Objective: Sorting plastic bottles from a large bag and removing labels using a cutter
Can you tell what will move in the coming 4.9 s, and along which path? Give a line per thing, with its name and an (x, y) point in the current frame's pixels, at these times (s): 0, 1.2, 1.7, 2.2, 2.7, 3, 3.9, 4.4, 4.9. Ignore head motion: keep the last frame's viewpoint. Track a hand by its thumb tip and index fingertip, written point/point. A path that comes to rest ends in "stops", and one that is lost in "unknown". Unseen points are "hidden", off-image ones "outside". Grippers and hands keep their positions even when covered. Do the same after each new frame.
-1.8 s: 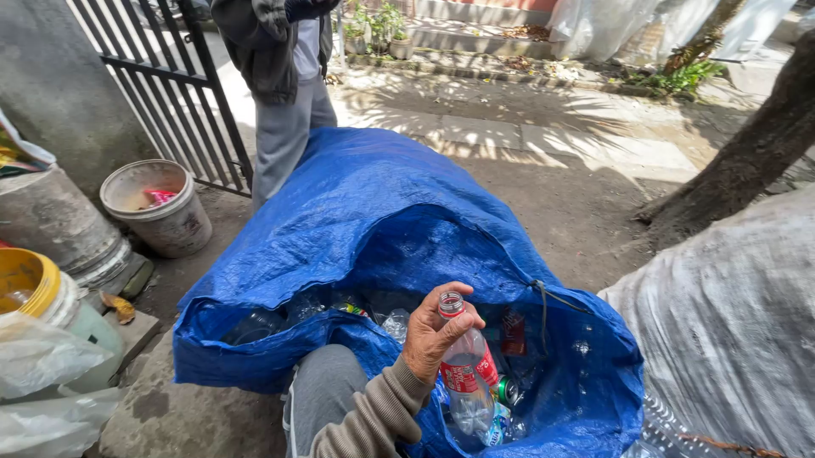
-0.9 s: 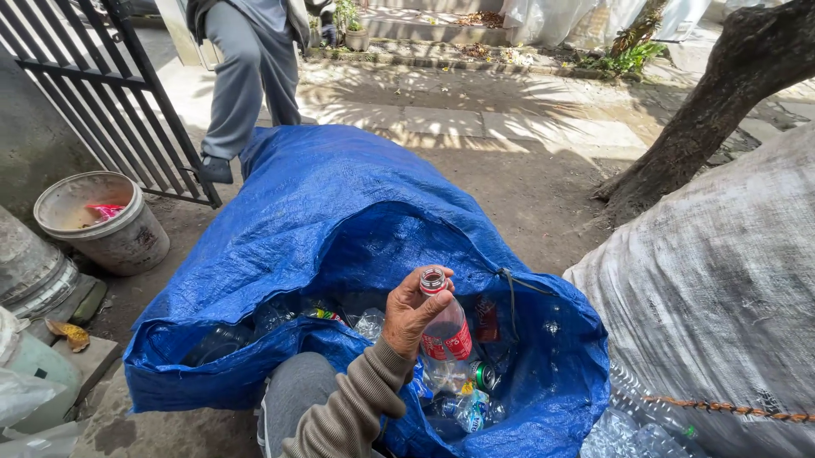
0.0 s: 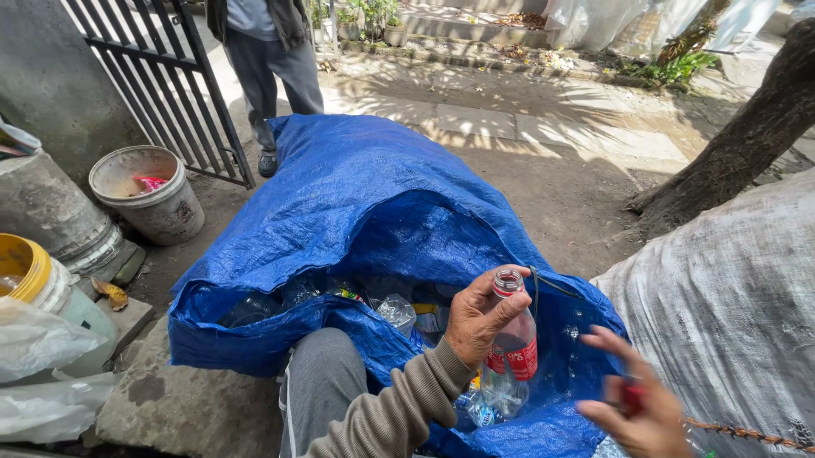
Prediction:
clear Coca-Cola bottle: (509, 346) (480, 357) (475, 364) (470, 375) (467, 360) (469, 352) (464, 354) (465, 360) (463, 369)
red-handled cutter: (632, 398) (515, 325) (541, 372) (530, 349) (541, 368) (530, 362) (529, 351) (520, 345) (509, 381)
red Coca-Cola label: (512, 359) (511, 316) (487, 341) (504, 367) (510, 369) (515, 351) hidden hidden hidden
left hand: (526, 300)/(525, 269) (518, 335)/(504, 328) (474, 299)/(478, 293) (482, 324)/(483, 312) (484, 318)/(483, 300) (477, 317)/(478, 279) (484, 323)/(485, 281) (484, 328)/(486, 290) (479, 334)/(476, 289)
right hand: (543, 400)/(575, 319) (495, 319)/(496, 321) (529, 361)/(521, 338) (507, 333)/(509, 336) (512, 351)/(519, 356) (504, 351)/(506, 334) (502, 341)/(497, 342) (494, 342)/(494, 350) (493, 355)/(491, 356)

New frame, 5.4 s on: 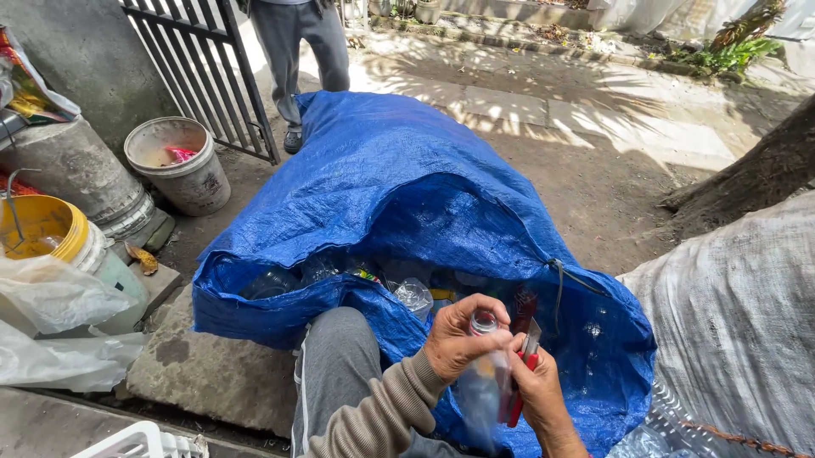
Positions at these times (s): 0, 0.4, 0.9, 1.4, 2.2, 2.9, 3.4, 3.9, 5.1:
clear Coca-Cola bottle: (481, 382) (482, 344) (502, 341) (763, 445) hidden hidden hidden hidden hidden
red-handled cutter: (523, 369) (539, 399) (516, 446) (631, 457) (519, 386) (508, 392) (510, 389) (508, 330) hidden
red Coca-Cola label: hidden (524, 392) (493, 432) (675, 444) (482, 386) hidden hidden hidden hidden
large clear Pocari Sweat bottle: (414, 299) (414, 299) (414, 299) (422, 320) (455, 316) (470, 303) (467, 288) (491, 292) (488, 296)
blue Pocari Sweat label: hidden hidden hidden (438, 340) (472, 338) (472, 326) (467, 315) (490, 314) (615, 363)
left hand: (498, 332)/(498, 315) (479, 295)/(474, 276) (486, 283)/(482, 270) (408, 297)/(405, 280) (438, 302)/(442, 268) (463, 274)/(450, 244) (465, 272)/(452, 247) (493, 289)/(479, 262) (459, 297)/(455, 285)
right hand: (505, 351)/(508, 358) (526, 379)/(532, 377) (548, 395)/(506, 366) outside/(664, 394) (499, 353)/(498, 337) (489, 341)/(493, 343) (493, 351)/(499, 370) (490, 322)/(493, 320) (593, 337)/(596, 335)

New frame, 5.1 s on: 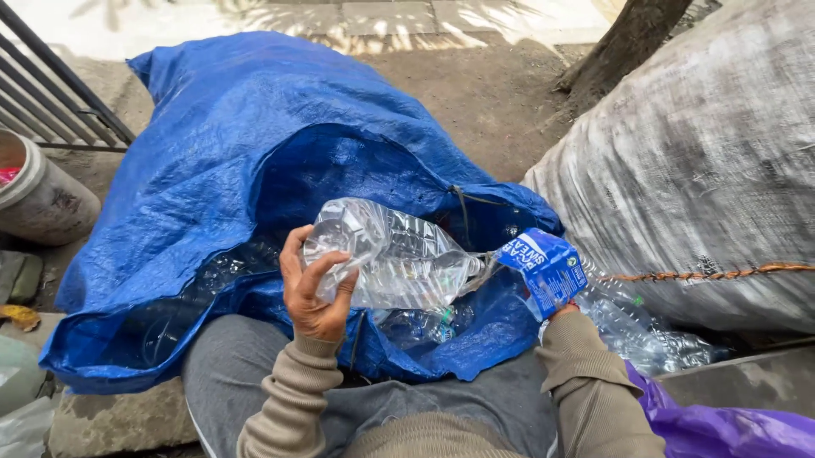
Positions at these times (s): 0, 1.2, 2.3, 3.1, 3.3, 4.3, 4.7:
red-handled cutter: hidden (474, 270) (452, 297) (439, 281) (435, 276) (438, 278) (403, 322)
large clear Pocari Sweat bottle: (388, 257) (360, 251) (347, 196) (291, 178) (336, 192) (290, 205) (294, 223)
blue Pocari Sweat label: (541, 270) hidden (397, 314) (350, 302) (376, 310) (392, 297) (409, 279)
left hand: (360, 267)/(350, 257) (321, 241)/(294, 228) (359, 233)/(321, 196) (307, 241)/(271, 199) (337, 243)/(308, 205) (327, 238)/(288, 226) (305, 234)/(288, 232)
right hand: (517, 253)/(520, 249) (452, 279)/(458, 281) (433, 299)/(438, 272) (465, 265)/(469, 248) (408, 283)/(412, 252) (401, 267)/(420, 255) (395, 274)/(398, 273)

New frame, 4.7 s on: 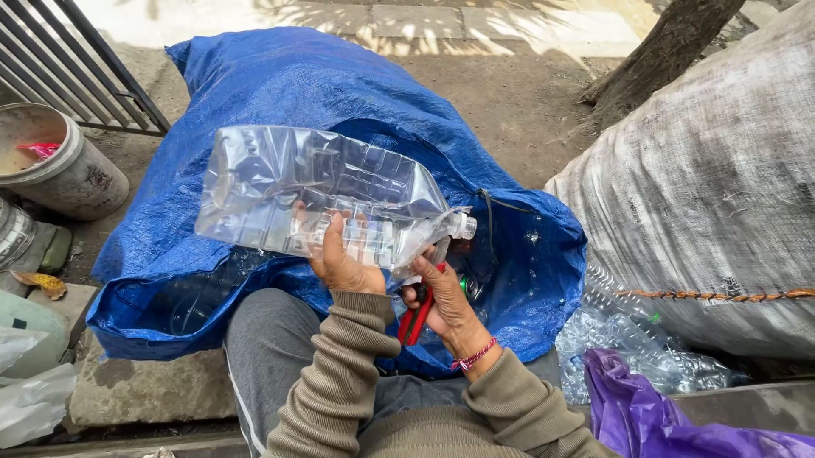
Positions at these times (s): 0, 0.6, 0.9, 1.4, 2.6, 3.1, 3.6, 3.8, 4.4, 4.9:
red-handled cutter: (422, 305) (440, 294) (516, 277) (491, 288) (676, 417) (597, 367) (578, 357) (549, 333) (506, 295) (525, 293)
large clear Pocari Sweat bottle: (329, 197) (342, 210) (312, 199) (386, 202) (655, 349) (643, 347) hidden hidden hidden hidden
blue Pocari Sweat label: (430, 265) (451, 245) (462, 236) (452, 321) (597, 377) (522, 363) (509, 370) (488, 359) (454, 334) (453, 313)
left hand: (337, 209)/(320, 207) (336, 221)/(329, 218) (319, 217)/(284, 204) (384, 219)/(359, 203) (433, 272)/(426, 246) (355, 248)/(328, 223) (358, 234)/(354, 222) (373, 235)/(369, 224) (400, 264)/(386, 261) (418, 270)/(409, 247)
right hand: (417, 259)/(420, 258) (422, 265)/(431, 260) (500, 263)/(501, 253) (471, 281)/(472, 269) (692, 374)/(686, 379) (578, 346)/(585, 340) (554, 340)/(554, 333) (526, 325)/(525, 327) (488, 288)/(485, 291) (506, 264)/(498, 273)

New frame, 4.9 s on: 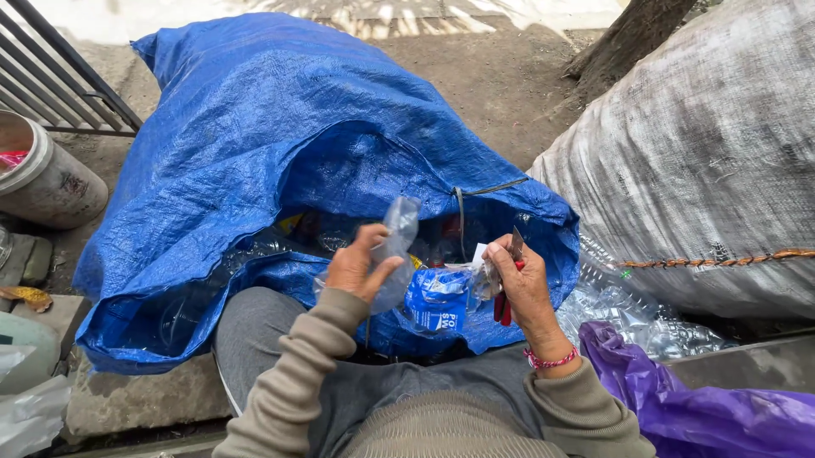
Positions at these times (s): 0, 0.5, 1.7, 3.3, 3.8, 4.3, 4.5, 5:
red-handled cutter: (511, 276) (468, 261) (478, 280) (622, 337) (502, 304) (422, 282) (425, 292) (437, 332)
red Coca-Cola label: (483, 261) hidden (460, 248) (131, 295) (105, 377) outside outside outside
blue Pocari Sweat label: (439, 302) (454, 326) (461, 322) (209, 326) hidden hidden hidden hidden
crushed clear bottle: (392, 254) (386, 313) (398, 316) (633, 276) (605, 306) (605, 306) hidden hidden
small flattened bottle with teal neck ring: (413, 271) (413, 271) (413, 271) (413, 271) (413, 271) (406, 276) (414, 269) (383, 295)
yellow label with white backing: (399, 262) (399, 262) (399, 262) (399, 262) (399, 262) (394, 267) (399, 252) (369, 282)
left hand: (401, 260)/(390, 237) (448, 287)/(443, 273) (447, 269)/(436, 272) (112, 328)/(99, 325) unknown
right hand: (490, 247)/(483, 258) (443, 261)/(443, 271) (451, 283)/(470, 227) (650, 296)/(670, 287) (486, 277)/(480, 270) (427, 296)/(432, 281) (436, 299)/(443, 282) (413, 339)/(416, 308)

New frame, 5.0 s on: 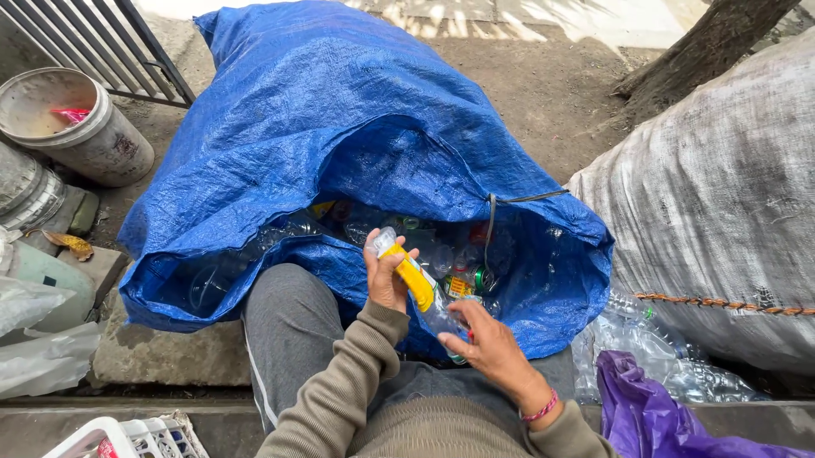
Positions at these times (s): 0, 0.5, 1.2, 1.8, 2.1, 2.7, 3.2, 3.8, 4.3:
red-handled cutter: (469, 335) hidden hidden (492, 330) (487, 328) (473, 296) (514, 297) (474, 324) (508, 306)
small flattened bottle with teal neck ring: (420, 290) (411, 288) (414, 287) (441, 299) (435, 286) (449, 289) (421, 309) (428, 312) (448, 323)
yellow label with white backing: (409, 276) (409, 285) (414, 284) (434, 283) (429, 265) (456, 247) (469, 251) (438, 299) (475, 295)
left hand: (398, 261)/(375, 230) (394, 255)/(393, 226) (394, 258)/(398, 227) (426, 287)/(418, 247) (415, 269)/(387, 221) (445, 291)/(385, 242) (407, 271)/(407, 263) (417, 266)/(407, 240) (429, 285)/(417, 254)
right hand: (444, 338)/(451, 308) (417, 271)/(426, 297) (439, 290)/(430, 263) (476, 272)/(463, 267) (475, 277)/(459, 274) (452, 287)/(455, 287) (514, 253)/(523, 253) (441, 309)/(455, 301) (486, 276)/(498, 287)

